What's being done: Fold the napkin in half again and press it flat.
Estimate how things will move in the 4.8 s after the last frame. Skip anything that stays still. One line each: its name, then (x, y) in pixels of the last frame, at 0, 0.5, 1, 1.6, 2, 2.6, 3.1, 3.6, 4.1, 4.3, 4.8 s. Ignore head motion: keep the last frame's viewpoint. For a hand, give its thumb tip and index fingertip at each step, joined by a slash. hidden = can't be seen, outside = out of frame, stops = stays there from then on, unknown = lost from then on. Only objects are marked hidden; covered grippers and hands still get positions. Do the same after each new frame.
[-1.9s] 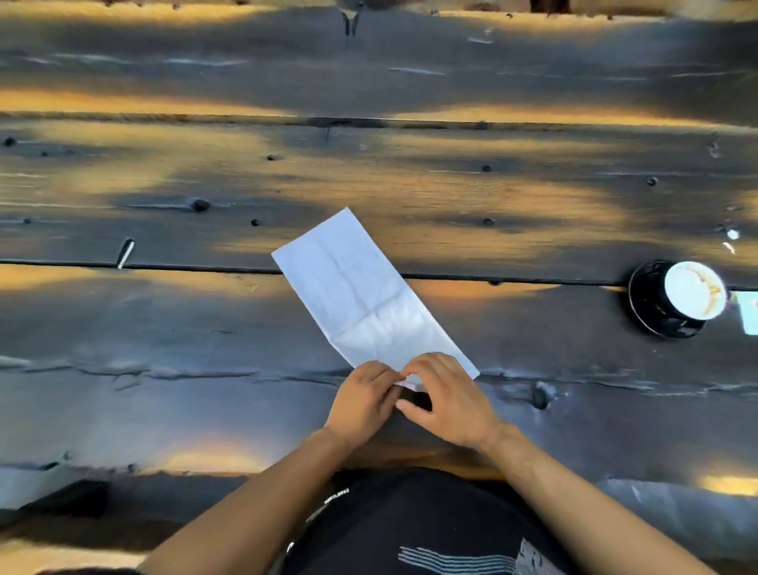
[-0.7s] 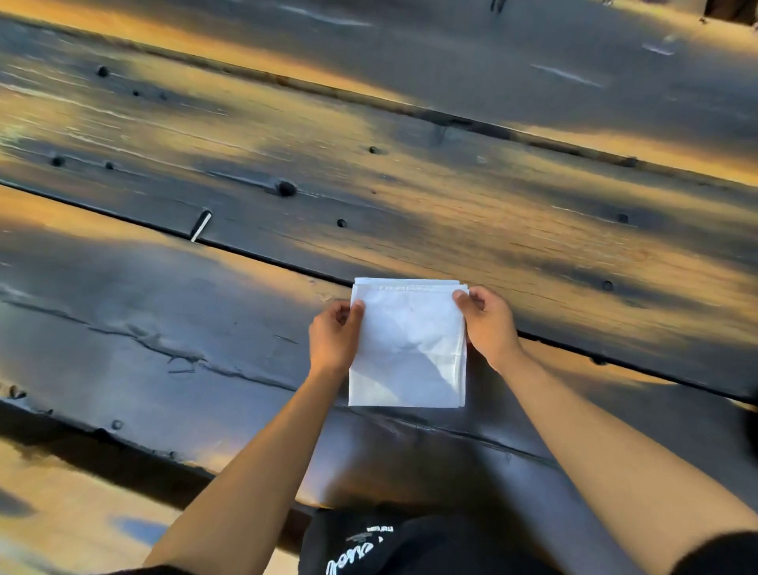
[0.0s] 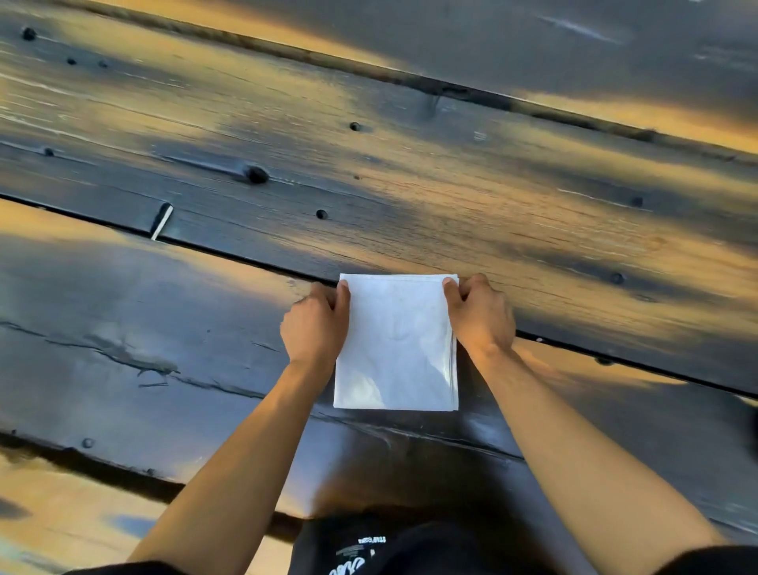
left hand: (338, 284)/(331, 310) (359, 308)/(347, 274) (365, 311)/(347, 271) (365, 310)/(346, 271) (357, 311)/(338, 270) (366, 372)/(355, 332) (368, 373)/(357, 332) (371, 376)/(359, 332) (352, 406)/(348, 395) (346, 405)/(344, 394) (343, 396)/(344, 392)
right hand: (455, 278)/(463, 297) (372, 305)/(371, 273) (416, 312)/(436, 271) (407, 320)/(423, 279) (414, 319)/(434, 279) (380, 363)/(390, 325) (382, 362)/(392, 323) (426, 383)/(438, 341) (451, 413)/(454, 392) (451, 413)/(451, 396) (457, 406)/(454, 401)

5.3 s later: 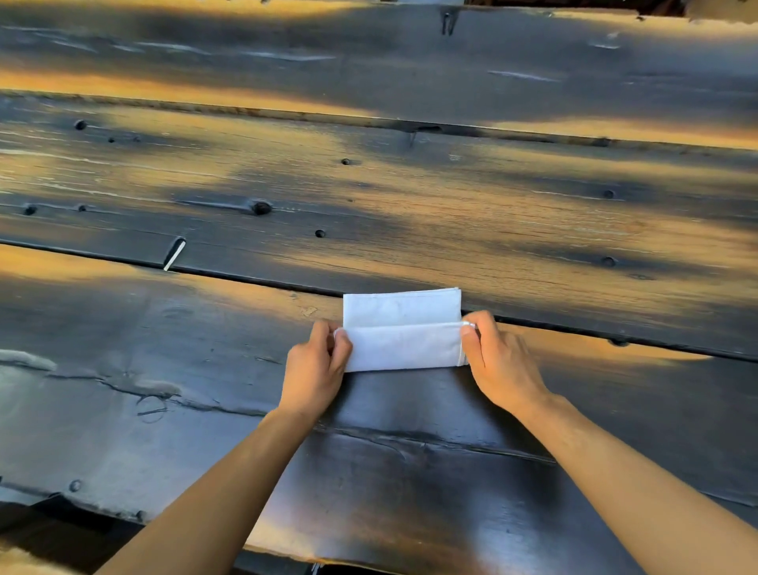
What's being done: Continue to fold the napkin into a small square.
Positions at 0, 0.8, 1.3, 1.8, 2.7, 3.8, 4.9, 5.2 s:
white cloth napkin: (403, 331) (403, 320) (405, 317) (409, 319) (406, 316) (404, 315) (409, 320) (420, 330)
left hand: (339, 328)/(335, 338) (348, 289)/(336, 303) (355, 293)/(343, 291) (437, 323)/(428, 287) (383, 317)/(366, 276) (420, 321)/(409, 280) (421, 398)/(419, 372) (417, 398)/(413, 377)
right hand: (466, 324)/(468, 322) (456, 288)/(466, 294) (466, 288)/(473, 282) (451, 317)/(453, 284) (444, 322)/(453, 288) (445, 323)/(450, 290) (441, 339)/(459, 326) (446, 357)/(453, 373)

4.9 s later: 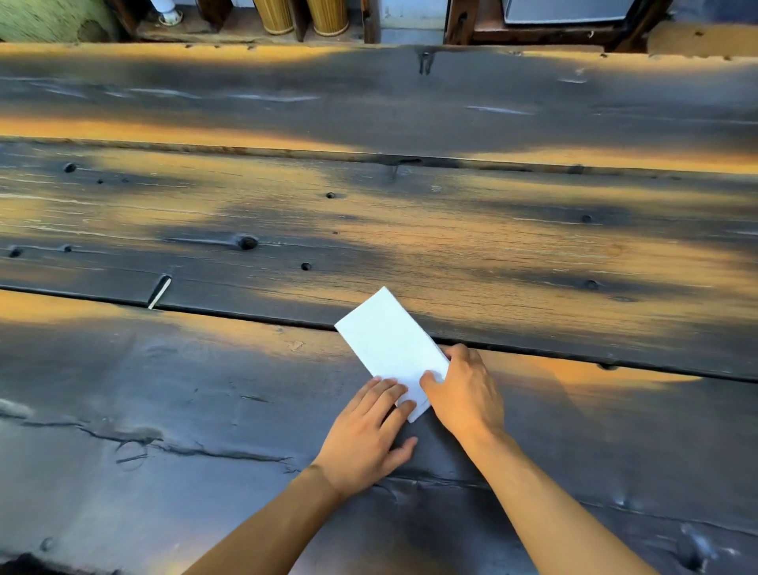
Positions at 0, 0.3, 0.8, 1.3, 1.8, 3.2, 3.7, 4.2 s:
white cloth napkin: (397, 351) (407, 361) (407, 362) (401, 364) (400, 341) stops
left hand: (411, 432)/(408, 405) (406, 433)/(402, 411) (391, 404)/(389, 392) (381, 409)/(380, 398) (369, 347)/(365, 354) (284, 347)/(263, 325) (273, 352)/(249, 327) (272, 352)/(247, 326)
right hand: (429, 369)/(447, 355) (434, 389)/(442, 405) (482, 381)/(473, 366) (443, 403)/(427, 385) (429, 345)/(436, 343) (401, 325)/(400, 301) (384, 323)/(401, 288) (384, 327)/(401, 291)

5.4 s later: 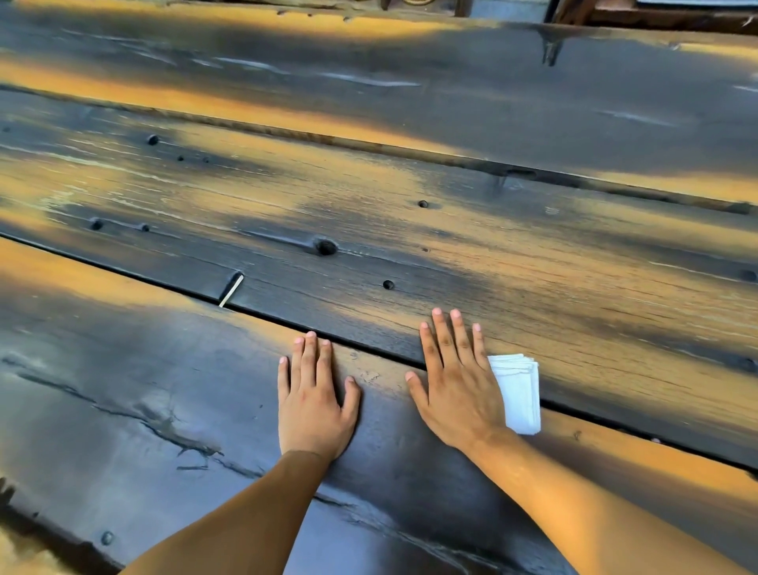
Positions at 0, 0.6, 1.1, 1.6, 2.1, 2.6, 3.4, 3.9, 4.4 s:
white cloth napkin: (497, 392) (491, 395) (491, 394) (491, 394) (494, 392) (492, 397) (487, 427) (581, 527) outside
left hand: (347, 379)/(322, 343) (346, 379)/(321, 343) (346, 378)/(321, 344) (347, 378)/(322, 344) (347, 378)/(321, 343) (347, 379)/(321, 345) (452, 415)/(447, 426) (542, 510)/(542, 504) outside
right hand: (412, 371)/(432, 325) (479, 365)/(496, 322) (475, 363)/(493, 319) (440, 369)/(467, 324) (413, 377)/(435, 330) (441, 369)/(452, 335) (530, 426)/(527, 424) (626, 554)/(625, 547) outside

